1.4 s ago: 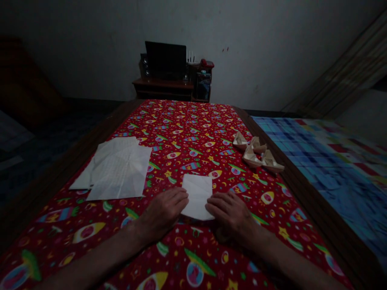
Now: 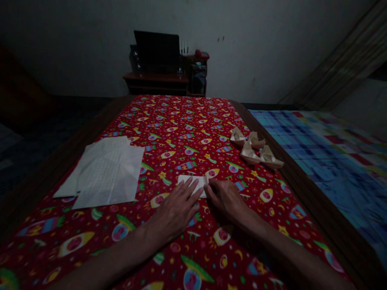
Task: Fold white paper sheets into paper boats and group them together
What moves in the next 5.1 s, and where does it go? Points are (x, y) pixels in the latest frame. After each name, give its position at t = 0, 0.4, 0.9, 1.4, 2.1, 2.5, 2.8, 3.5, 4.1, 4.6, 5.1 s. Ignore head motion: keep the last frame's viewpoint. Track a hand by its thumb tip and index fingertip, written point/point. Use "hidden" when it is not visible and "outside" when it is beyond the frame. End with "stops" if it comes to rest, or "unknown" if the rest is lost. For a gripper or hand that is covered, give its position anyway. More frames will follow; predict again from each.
white paper sheet: (193, 185) (195, 186) (194, 187) (193, 187) (192, 199) (192, 196) stops
left hand: (197, 206)/(205, 191) (198, 212)/(203, 198) (173, 209)/(184, 194) (172, 205)/(185, 193) (183, 222)/(186, 219) (184, 219)/(181, 226) (183, 211)/(178, 217) (185, 213)/(192, 206) (186, 222)/(193, 207) (185, 222)/(191, 208) (177, 230)/(189, 217)
right hand: (207, 186)/(211, 193) (206, 210)/(196, 195) (213, 205)/(206, 197) (207, 193)/(209, 195) (203, 224)/(203, 224) (203, 216)/(201, 221) (200, 211)/(203, 214) (198, 210)/(203, 213) (197, 208)/(201, 211) (213, 228)/(199, 214) (210, 227)/(202, 216)

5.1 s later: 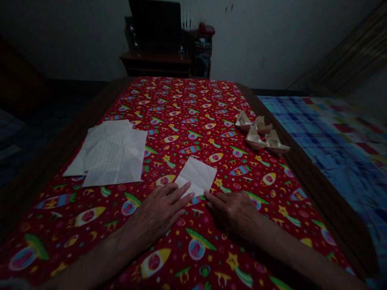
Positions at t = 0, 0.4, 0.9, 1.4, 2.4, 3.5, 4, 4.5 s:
white paper sheet: (196, 177) (195, 178) (204, 178) (200, 176) (195, 171) (194, 171) (196, 172) (197, 174)
left hand: (182, 208)/(193, 196) (183, 203)/(194, 196) (189, 176)/(198, 172) (178, 191)/(196, 180) (186, 193)/(199, 190) (194, 188)/(199, 180) (193, 189)/(200, 179) (194, 174)/(193, 171)
right hand: (213, 206)/(205, 196) (209, 173)/(207, 158) (218, 191)/(213, 175) (214, 197)/(203, 190) (200, 178)/(203, 180) (200, 174)/(204, 176) (208, 173)/(208, 174) (204, 176)/(205, 178)

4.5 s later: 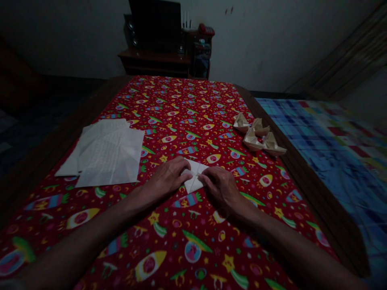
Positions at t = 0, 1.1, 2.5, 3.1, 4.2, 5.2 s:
left hand: (191, 174)/(191, 172) (189, 172)/(187, 173) (194, 185)/(192, 176) (190, 192)/(193, 178) (193, 186)/(189, 181) (192, 193)/(188, 181)
right hand: (201, 177)/(203, 179) (200, 176)/(202, 180) (199, 176)/(202, 179) (199, 175)/(201, 178) (204, 189)/(197, 182) (203, 204)/(194, 189)

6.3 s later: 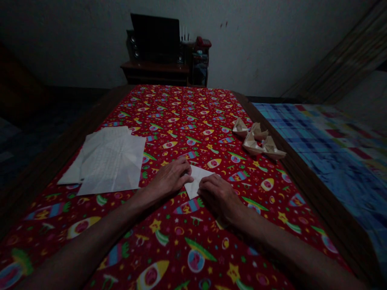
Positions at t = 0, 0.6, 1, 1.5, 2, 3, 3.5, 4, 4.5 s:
left hand: (192, 178)/(189, 177) (191, 178)/(189, 174) (186, 170)/(184, 155) (191, 220)/(199, 196) (183, 192)/(189, 177) (192, 177)/(192, 168) (191, 177)/(190, 167) (191, 176)/(195, 170) (186, 171)/(185, 174)
right hand: (201, 192)/(200, 194) (200, 194)/(193, 190) (201, 192)/(195, 189) (201, 191)/(195, 190) (200, 192)/(196, 191) (203, 186)/(210, 178) (205, 184)/(211, 178) (206, 182)/(209, 181) (213, 180)/(213, 183)

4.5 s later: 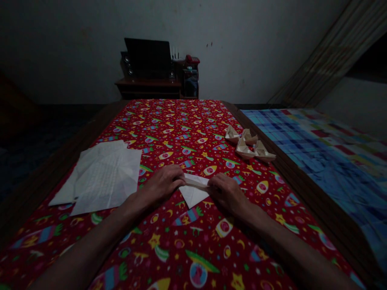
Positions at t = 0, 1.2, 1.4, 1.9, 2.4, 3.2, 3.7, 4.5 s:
white paper sheet: (194, 189) (195, 189) (196, 189) (195, 188) (196, 174) (196, 185) (195, 182) (195, 181)
left hand: (183, 181)/(182, 183) (177, 200)/(185, 187) (186, 185)/(184, 187) (186, 188)/(186, 176) (187, 172)/(186, 174) (185, 193)/(188, 194) (181, 183)/(178, 188) (202, 213)/(208, 190)
right hand: (210, 187)/(210, 191) (221, 214)/(208, 200) (208, 200)/(207, 199) (207, 193)/(210, 174) (216, 176)/(211, 177) (212, 194)/(209, 193) (212, 184)/(214, 187) (212, 185)/(216, 187)

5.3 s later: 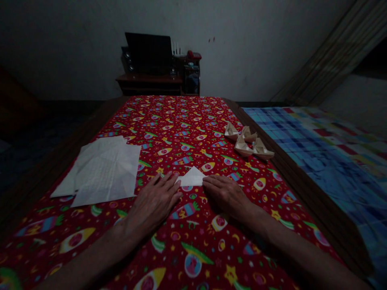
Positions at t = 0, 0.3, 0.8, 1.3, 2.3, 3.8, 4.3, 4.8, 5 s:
white paper sheet: (193, 178) (190, 178) (187, 178) (187, 178) (184, 176) (188, 189) stops
left hand: (180, 195)/(183, 184) (174, 185)/(177, 182) (173, 183)/(178, 174) (181, 185)/(184, 170) (181, 183)/(185, 185) (177, 190)/(188, 182) (183, 198)/(183, 198) (178, 193)/(180, 194) (178, 191)/(177, 193)
right hand: (207, 190)/(201, 187) (194, 186)/(196, 187) (195, 185)/(197, 188) (194, 184)/(195, 186) (192, 179)/(191, 175) (199, 186)/(194, 184) (199, 187)/(195, 185) (195, 194)/(194, 196) (195, 189)/(197, 193)

